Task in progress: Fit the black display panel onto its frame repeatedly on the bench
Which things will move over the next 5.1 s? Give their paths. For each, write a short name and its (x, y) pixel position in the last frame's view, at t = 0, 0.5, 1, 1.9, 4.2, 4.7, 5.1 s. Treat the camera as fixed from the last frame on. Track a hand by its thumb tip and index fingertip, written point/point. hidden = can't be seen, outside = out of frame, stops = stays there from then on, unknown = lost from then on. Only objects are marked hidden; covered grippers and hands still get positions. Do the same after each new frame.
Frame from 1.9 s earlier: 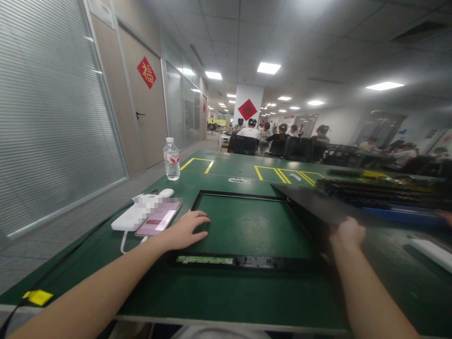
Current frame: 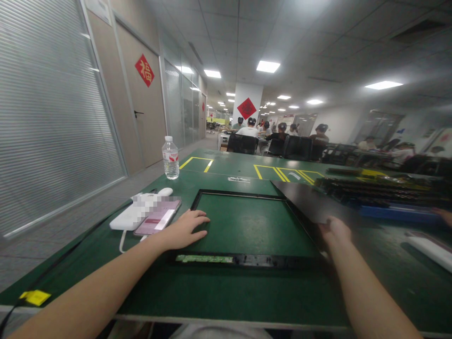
black display panel: (311, 204) (297, 200) (283, 196) (254, 189) (249, 213) stops
left hand: (207, 232)/(211, 223) (208, 229)/(212, 220) (201, 202)/(199, 194) (194, 198)/(190, 187) (205, 219)/(201, 206) stops

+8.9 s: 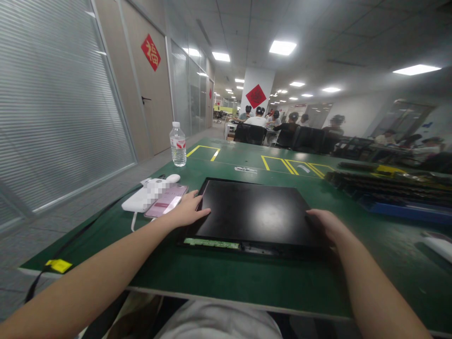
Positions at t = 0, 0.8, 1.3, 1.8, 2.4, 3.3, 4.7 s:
black display panel: (255, 210) (255, 210) (254, 210) (255, 210) (255, 210) (262, 203) (248, 196)
left hand: (210, 210)/(202, 202) (210, 210)/(203, 198) (210, 210)/(204, 199) (210, 210)/(204, 199) (209, 210)/(204, 200) (209, 206)/(203, 197) (201, 188)/(203, 178)

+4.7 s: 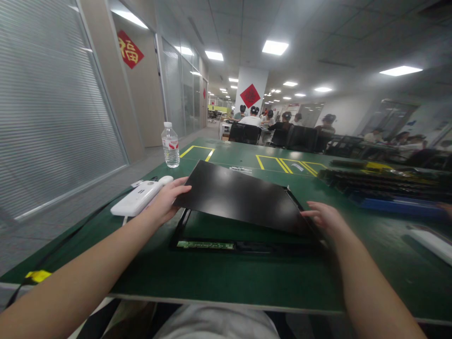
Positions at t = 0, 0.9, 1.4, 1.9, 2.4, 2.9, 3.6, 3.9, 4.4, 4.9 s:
black display panel: (242, 196) (246, 200) (244, 204) stops
left hand: (194, 189)/(196, 179) (200, 197)/(197, 186) (200, 203)/(197, 193) (205, 204)/(200, 196) (206, 206)/(201, 196) (204, 205)/(201, 196) (203, 206)/(204, 195) (202, 205)/(202, 194) stops
right hand: (309, 205)/(306, 202) (313, 206)/(310, 206) (311, 210)/(309, 208) (310, 211)/(307, 209) (310, 212)/(306, 210) (310, 211)/(307, 210) (307, 214)/(301, 212) (306, 218)/(299, 213) (307, 223)/(299, 213) (308, 222)/(300, 213)

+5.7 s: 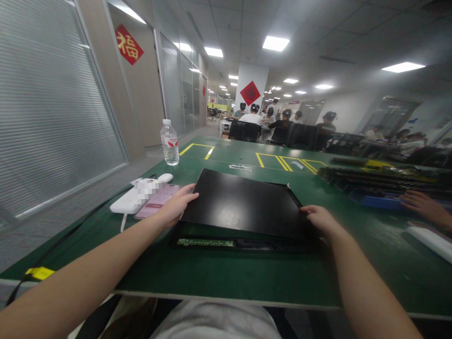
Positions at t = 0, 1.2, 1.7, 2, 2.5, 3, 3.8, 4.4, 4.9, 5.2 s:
left hand: (201, 196)/(203, 186) (199, 207)/(197, 201) (197, 207)/(195, 201) (198, 207)/(195, 200) (198, 208)/(196, 201) (204, 219)/(205, 204) (205, 220)/(205, 200) (194, 233)/(203, 203) stops

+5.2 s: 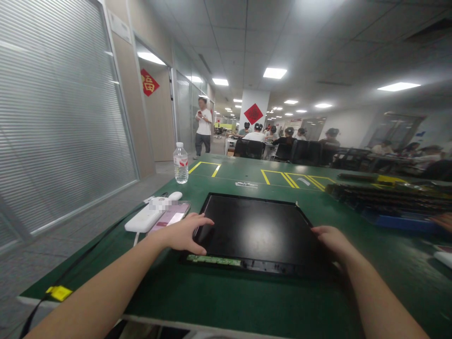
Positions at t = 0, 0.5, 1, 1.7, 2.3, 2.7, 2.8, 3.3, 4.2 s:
black display panel: (255, 228) (256, 227) (256, 227) (257, 227) (254, 227) (253, 222) (253, 222) (251, 222) (250, 218)
left hand: (202, 255)/(213, 224) (204, 254)/(218, 229) (206, 252)/(221, 243) (208, 231)/(211, 220) (199, 224)/(208, 210) (205, 215)/(202, 197) (204, 214)/(202, 198) (210, 217)/(206, 205) (210, 209)/(211, 196)
right hand: (317, 241)/(307, 233) (316, 240)/(307, 233) (319, 241)/(308, 232) (319, 240)/(309, 232) (319, 239)/(310, 233) (318, 239)/(309, 232) (318, 239)/(308, 231) (318, 239)/(308, 231) (312, 230)/(309, 224)

